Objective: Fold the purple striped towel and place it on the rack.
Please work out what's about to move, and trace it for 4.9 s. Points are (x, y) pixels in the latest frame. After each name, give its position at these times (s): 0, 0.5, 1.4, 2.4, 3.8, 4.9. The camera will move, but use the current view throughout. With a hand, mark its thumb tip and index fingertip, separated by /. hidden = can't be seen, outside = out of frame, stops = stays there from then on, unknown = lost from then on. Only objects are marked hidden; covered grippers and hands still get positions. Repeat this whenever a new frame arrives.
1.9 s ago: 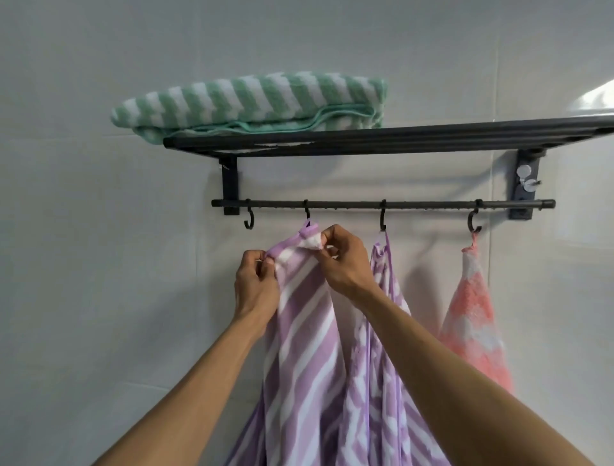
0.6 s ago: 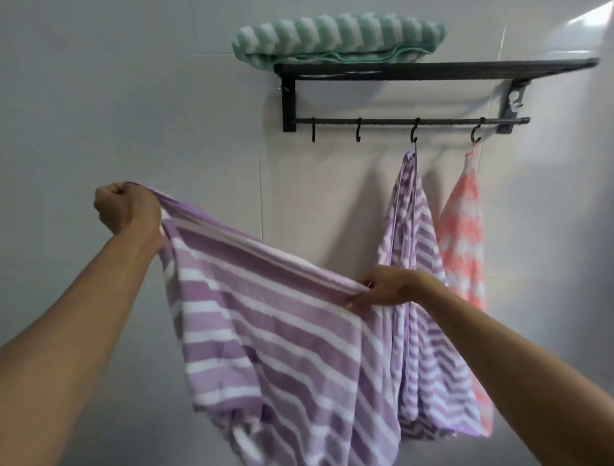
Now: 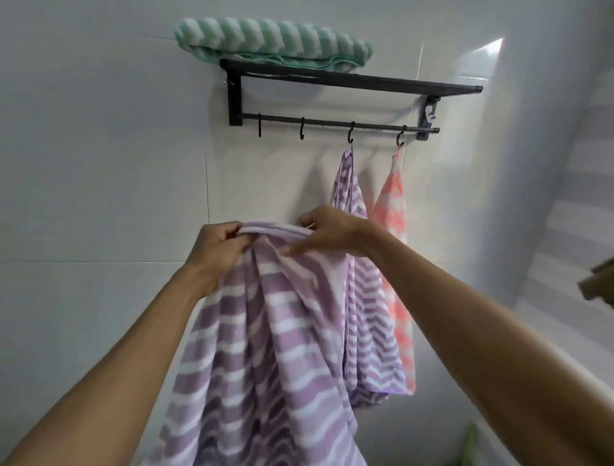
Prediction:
purple striped towel: (269, 351) (340, 338) (403, 315) (346, 322) (373, 322) (391, 317)
left hand: (256, 236)/(264, 236) (300, 247)/(295, 251) (382, 230)/(371, 228) (293, 204)/(284, 192) (367, 237)/(350, 206) (352, 223)/(354, 223)
right hand: (281, 249)/(295, 247) (393, 225)/(395, 236) (379, 201)/(378, 214) (379, 226)/(384, 231) (395, 228)/(393, 239) (401, 225)/(399, 231)

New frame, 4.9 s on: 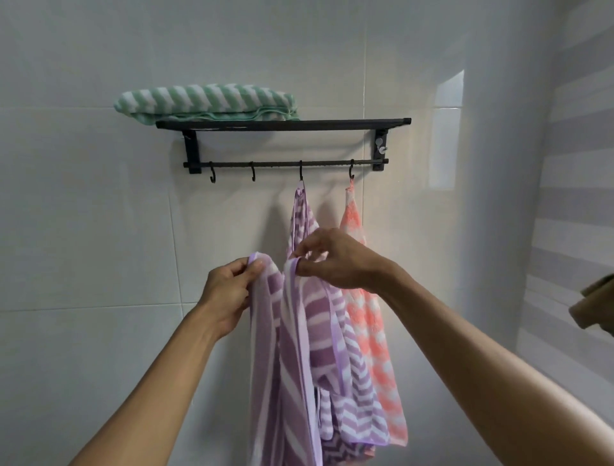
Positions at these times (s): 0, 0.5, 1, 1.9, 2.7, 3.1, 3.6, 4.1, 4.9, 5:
purple striped towel: (293, 360) (304, 361) (253, 348) (246, 369) (238, 383) (237, 391) (256, 378) (281, 372) (271, 352) (275, 368)
left hand: (263, 262)/(269, 262) (279, 268)/(285, 260) (203, 243)/(211, 241) (163, 266)/(165, 259) (162, 269)/(163, 262) (164, 270)/(166, 264) (167, 278)/(168, 272) (180, 283)/(179, 276) (175, 240)/(165, 239) (182, 250)/(175, 246)
right hand: (294, 263)/(292, 269) (272, 260)/(287, 260) (335, 353)/(336, 358) (348, 290)/(356, 306) (328, 332)/(329, 330) (328, 348)/(326, 351) (344, 289)/(359, 299) (362, 284)/(358, 275) (375, 215)/(371, 223) (363, 230)/(361, 239)

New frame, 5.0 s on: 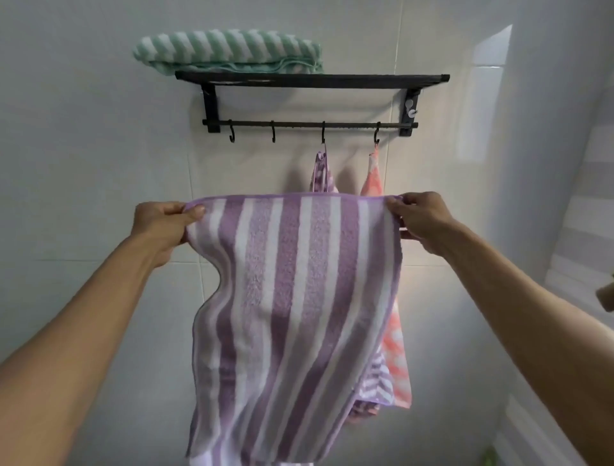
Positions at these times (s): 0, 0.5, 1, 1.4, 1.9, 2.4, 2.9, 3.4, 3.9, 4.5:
purple striped towel: (291, 327) (280, 335) (282, 306) (291, 383) (293, 371) (287, 375) (291, 373) (280, 378) (281, 394) (288, 361)
left hand: (201, 208)/(195, 204) (184, 201)/(178, 206) (196, 196)/(190, 199) (218, 318)/(218, 335) (210, 270)/(213, 277) (221, 291)/(215, 298) (225, 291)/(223, 290) (202, 293)/(212, 288) (195, 289)/(181, 292) (199, 256)/(171, 248)
right hand: (387, 196)/(384, 205) (378, 191)/(376, 200) (372, 158)/(375, 168) (362, 322)/(365, 337) (366, 279)/(354, 289) (358, 304)/(353, 312) (358, 296)/(350, 298) (361, 294)/(351, 302) (359, 285)/(359, 291) (369, 245)/(377, 251)

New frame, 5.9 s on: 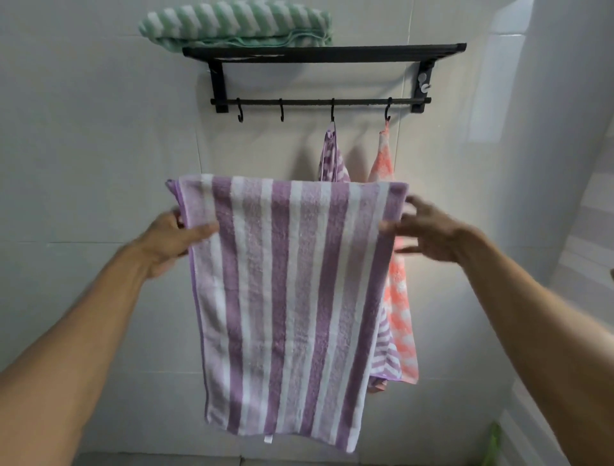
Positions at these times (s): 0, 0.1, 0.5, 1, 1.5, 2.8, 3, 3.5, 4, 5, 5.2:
purple striped towel: (286, 307) (286, 332) (296, 336) (312, 350) (302, 347) (295, 327) (301, 304) (309, 348) (299, 181) (288, 291) (283, 317)
left hand: (216, 224)/(212, 217) (225, 263)/(220, 271) (209, 219)/(206, 237) (229, 263)/(236, 273) (221, 262)/(196, 249) (228, 248)/(219, 247) (241, 257)/(232, 253) (238, 275)/(241, 283) (211, 199)/(199, 177) (195, 258)/(199, 274) (199, 265)/(216, 300)
right hand: (380, 233)/(383, 212) (371, 288)/(375, 283) (371, 260)/(361, 282) (383, 259)/(368, 275) (377, 269)/(376, 281) (386, 271)/(386, 264) (386, 304)/(374, 277) (383, 304)/(369, 310) (401, 205)/(404, 192) (375, 261)/(385, 277) (378, 260)/(350, 294)

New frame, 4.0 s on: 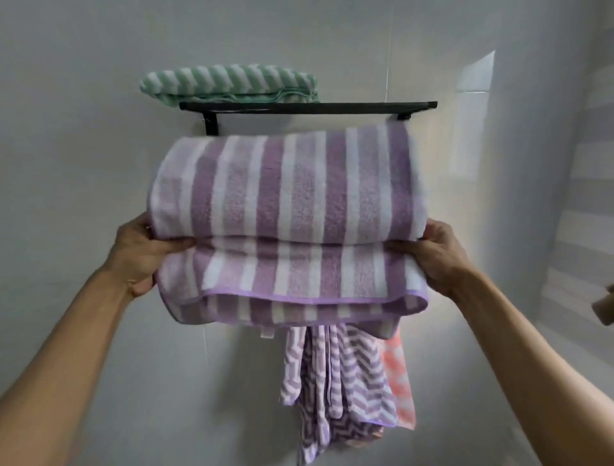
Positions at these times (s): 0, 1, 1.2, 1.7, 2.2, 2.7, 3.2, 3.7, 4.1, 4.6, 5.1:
purple striped towel: (288, 229) (276, 338) (270, 367) (305, 326) (413, 274) (412, 221) (407, 92) (404, 67) (390, 79) (389, 88) (389, 89)
left hand: (201, 247)/(190, 224) (182, 305)/(186, 322) (186, 313)/(202, 348) (225, 279)/(227, 303) (309, 239)/(283, 225) (315, 187)/(315, 175) (316, 58)/(313, 46) (333, 45)/(331, 51) (320, 63)/(310, 71) (330, 94)/(315, 90) (332, 48)/(314, 49)
right hand: (386, 250)/(388, 238) (364, 304)/(374, 320) (367, 302)/(341, 338) (393, 305)/(388, 307) (498, 244)/(504, 228) (481, 206)/(475, 196) (489, 75)/(494, 68) (463, 56)/(462, 61) (448, 79)/(444, 83) (444, 89)/(437, 96) (439, 56)/(444, 54)

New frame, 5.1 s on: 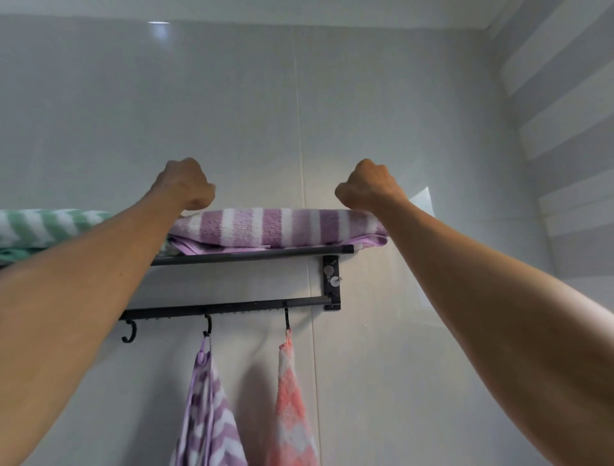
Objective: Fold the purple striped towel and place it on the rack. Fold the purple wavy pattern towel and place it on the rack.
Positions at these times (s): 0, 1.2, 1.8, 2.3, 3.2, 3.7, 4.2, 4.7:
purple wavy pattern towel: (207, 415) (207, 415) outside outside outside hidden hidden hidden
left hand: (211, 186)/(188, 187) outside (191, 413)/(192, 412) (183, 369)/(182, 388) outside outside unknown
right hand: (348, 188)/(355, 186) outside/(195, 464) (204, 392)/(219, 381) (214, 358)/(210, 351) outside outside unknown

